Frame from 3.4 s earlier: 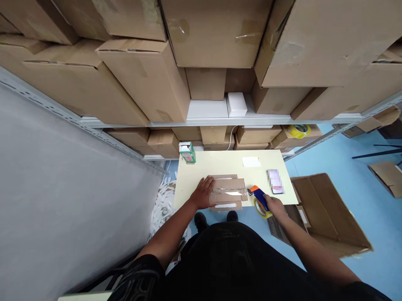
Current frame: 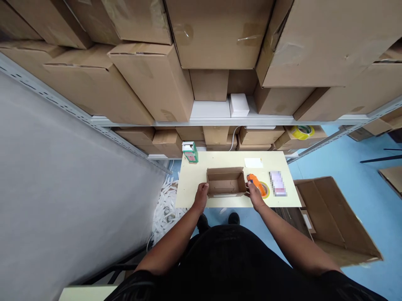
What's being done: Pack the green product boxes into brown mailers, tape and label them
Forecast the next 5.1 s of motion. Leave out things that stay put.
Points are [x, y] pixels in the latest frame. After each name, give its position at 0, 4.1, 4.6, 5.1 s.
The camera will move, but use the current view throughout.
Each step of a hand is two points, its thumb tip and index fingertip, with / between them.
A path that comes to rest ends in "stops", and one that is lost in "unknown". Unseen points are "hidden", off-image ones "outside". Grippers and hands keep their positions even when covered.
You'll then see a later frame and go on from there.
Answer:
brown cardboard mailer box: [226, 182] outside outside outside
right hand: [248, 182]/[244, 185] outside outside outside

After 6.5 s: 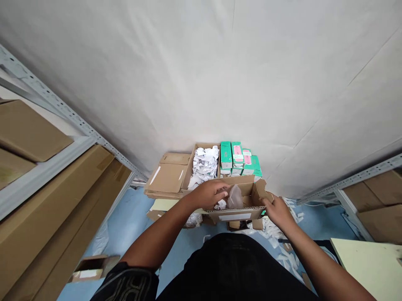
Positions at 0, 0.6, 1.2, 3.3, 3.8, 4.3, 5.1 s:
brown cardboard mailer box: [237, 200] [267, 197] outside outside stops
crumpled white packing paper: [232, 198] [258, 198] [368, 273] outside outside hidden hidden
left hand: [226, 194]/[231, 188] [241, 186]/[240, 182] [360, 249]/[351, 238] outside outside outside outside
right hand: [263, 198]/[259, 199] [298, 218]/[293, 214] outside outside outside outside outside

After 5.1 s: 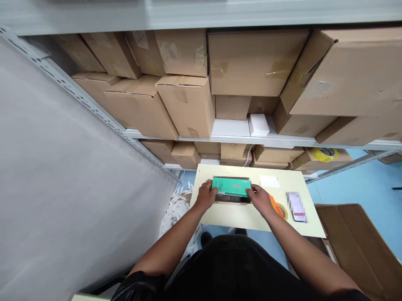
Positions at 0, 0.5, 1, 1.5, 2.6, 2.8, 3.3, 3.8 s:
brown cardboard mailer box: [231, 194] [230, 192] [230, 191] [233, 193] outside outside outside hidden
green product box: [231, 187] [230, 193] [230, 193] [235, 196] outside outside outside hidden
left hand: [215, 188]/[216, 189] [217, 198]/[215, 192] [211, 196]/[205, 191] [221, 208]/[216, 203] outside unknown
right hand: [247, 188]/[247, 191] [247, 195]/[247, 190] [251, 198]/[251, 198] [249, 192]/[248, 190] outside outside outside unknown

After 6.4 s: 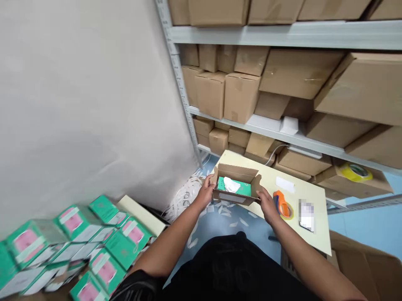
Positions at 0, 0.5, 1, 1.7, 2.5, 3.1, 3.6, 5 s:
brown cardboard mailer box: [236, 185] [253, 174] [248, 173] stops
orange and blue tape dispenser: [282, 205] [282, 205] [282, 205] [282, 205] [281, 202] [267, 171] [253, 169] [253, 167]
green product box: [236, 187] [254, 175] [250, 173] [250, 169] hidden hidden hidden hidden
small white paper wad: [231, 185] [250, 173] [246, 172] hidden hidden hidden hidden hidden
left hand: [213, 183]/[213, 174] [239, 167]/[239, 165] [236, 170]/[238, 168] [240, 164]/[243, 161] [242, 171]/[248, 172] [241, 171]/[248, 171] [240, 160]/[241, 164] [237, 157]/[236, 159]

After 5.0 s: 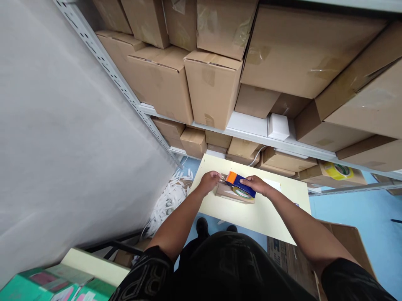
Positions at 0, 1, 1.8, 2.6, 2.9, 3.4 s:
orange and blue tape dispenser: [241, 185] [238, 186] [236, 185] [254, 188] [276, 194] [275, 197]
left hand: [221, 176]/[220, 178] [213, 182]/[214, 182] [220, 189]/[221, 175] [223, 196]/[226, 177] stops
right hand: [239, 181]/[245, 188] [236, 183]/[245, 189] [233, 181]/[242, 188] [249, 184]/[259, 191] [271, 190]/[281, 198] [268, 194]/[279, 200]

